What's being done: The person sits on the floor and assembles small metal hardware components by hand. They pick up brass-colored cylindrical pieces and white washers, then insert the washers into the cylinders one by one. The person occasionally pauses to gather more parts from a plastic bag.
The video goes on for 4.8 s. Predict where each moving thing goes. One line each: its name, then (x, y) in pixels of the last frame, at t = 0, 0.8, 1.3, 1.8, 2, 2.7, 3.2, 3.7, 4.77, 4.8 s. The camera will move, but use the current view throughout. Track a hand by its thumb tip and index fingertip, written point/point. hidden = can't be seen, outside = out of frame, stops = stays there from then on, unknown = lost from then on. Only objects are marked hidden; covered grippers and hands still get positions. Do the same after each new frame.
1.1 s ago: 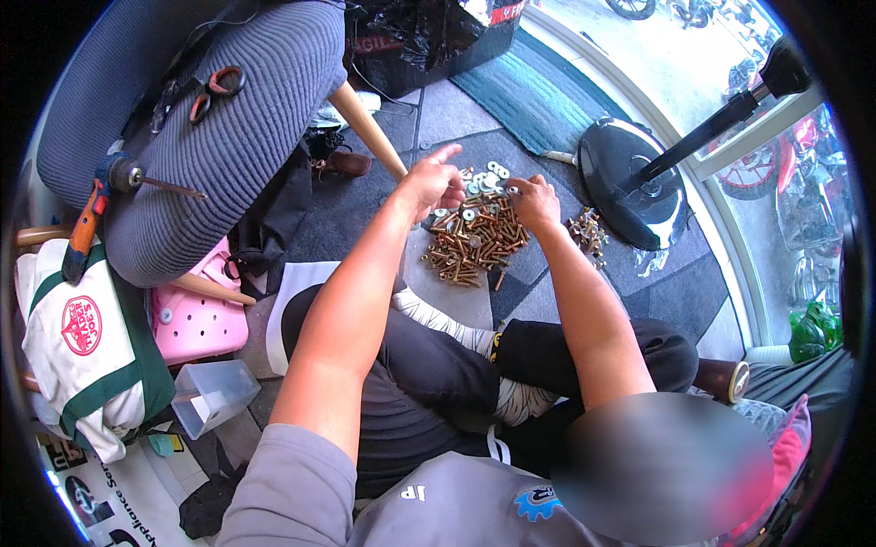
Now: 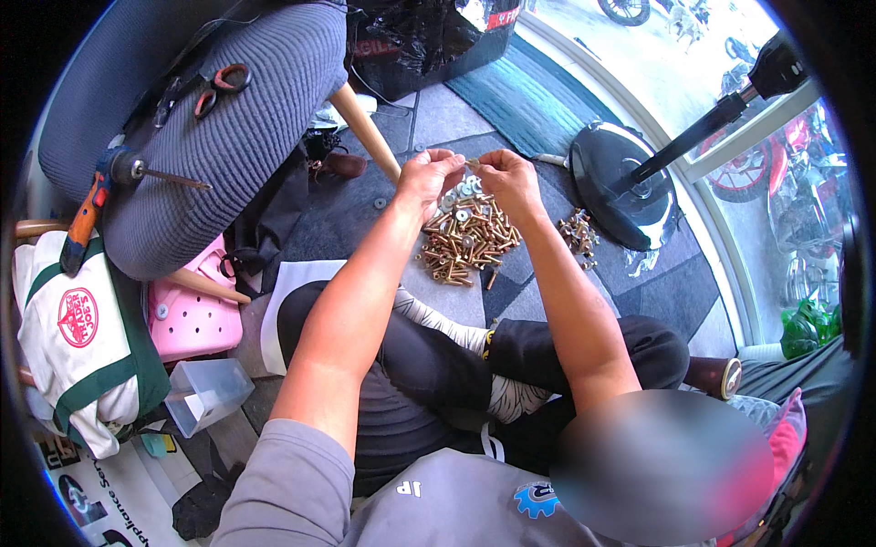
brass-colored bolt: (471, 161) (464, 176) (478, 176) (487, 173) (494, 176) (484, 168) hidden hidden hidden hidden
left hand: (459, 155)/(451, 155) (482, 175)/(477, 177) (474, 180)/(478, 177) (478, 177)/(483, 175) (487, 185)/(492, 182) (482, 172)/(486, 172) (484, 188)/(488, 174) (462, 209)/(468, 205) (456, 193)/(453, 191) (456, 197)/(451, 195)
right hand: (477, 167)/(480, 168) (506, 192)/(509, 187) (505, 165)/(496, 163) (498, 167)/(489, 169) (498, 163)/(496, 187) (542, 132)/(493, 162) (531, 184)/(531, 190) (515, 226)/(516, 217) (498, 197)/(496, 191) (498, 198)/(497, 192)

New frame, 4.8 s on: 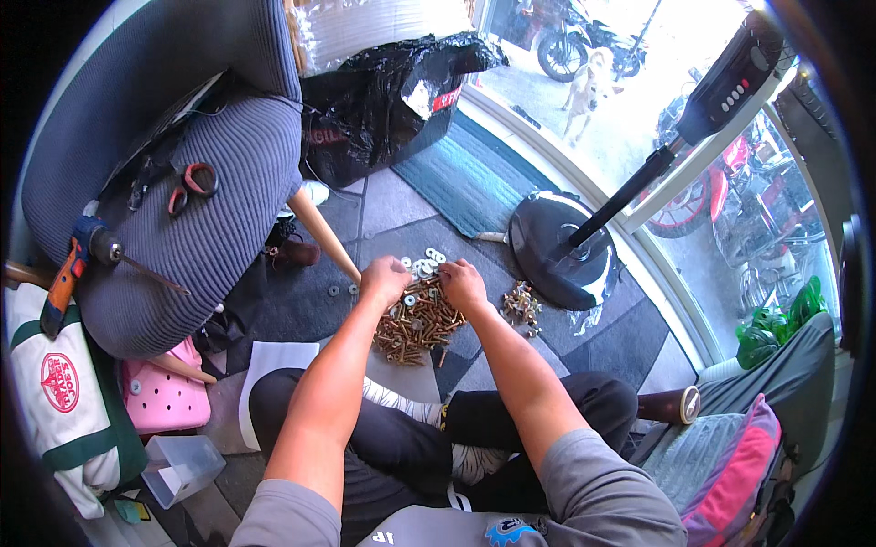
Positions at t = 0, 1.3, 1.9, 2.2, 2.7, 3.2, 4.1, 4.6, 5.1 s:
small metal fastener: hidden hidden hidden hidden hidden (456, 281) (425, 276) (421, 281) (433, 257)
left hand: (404, 276)/(400, 274) (403, 276)/(406, 271) (411, 295)/(409, 289) (410, 292)/(408, 291) (407, 293)/(407, 291) (404, 286)/(401, 284) (415, 287)/(414, 282) (418, 285)/(419, 281) (421, 281)/(422, 278)
right hand: (444, 274)/(442, 268) (417, 278)/(409, 272) (448, 287)/(447, 281) (451, 287)/(448, 278) (447, 288)/(446, 282) (468, 286)/(463, 280) (430, 276)/(429, 275) (428, 280)/(432, 279) (438, 252)/(436, 266)

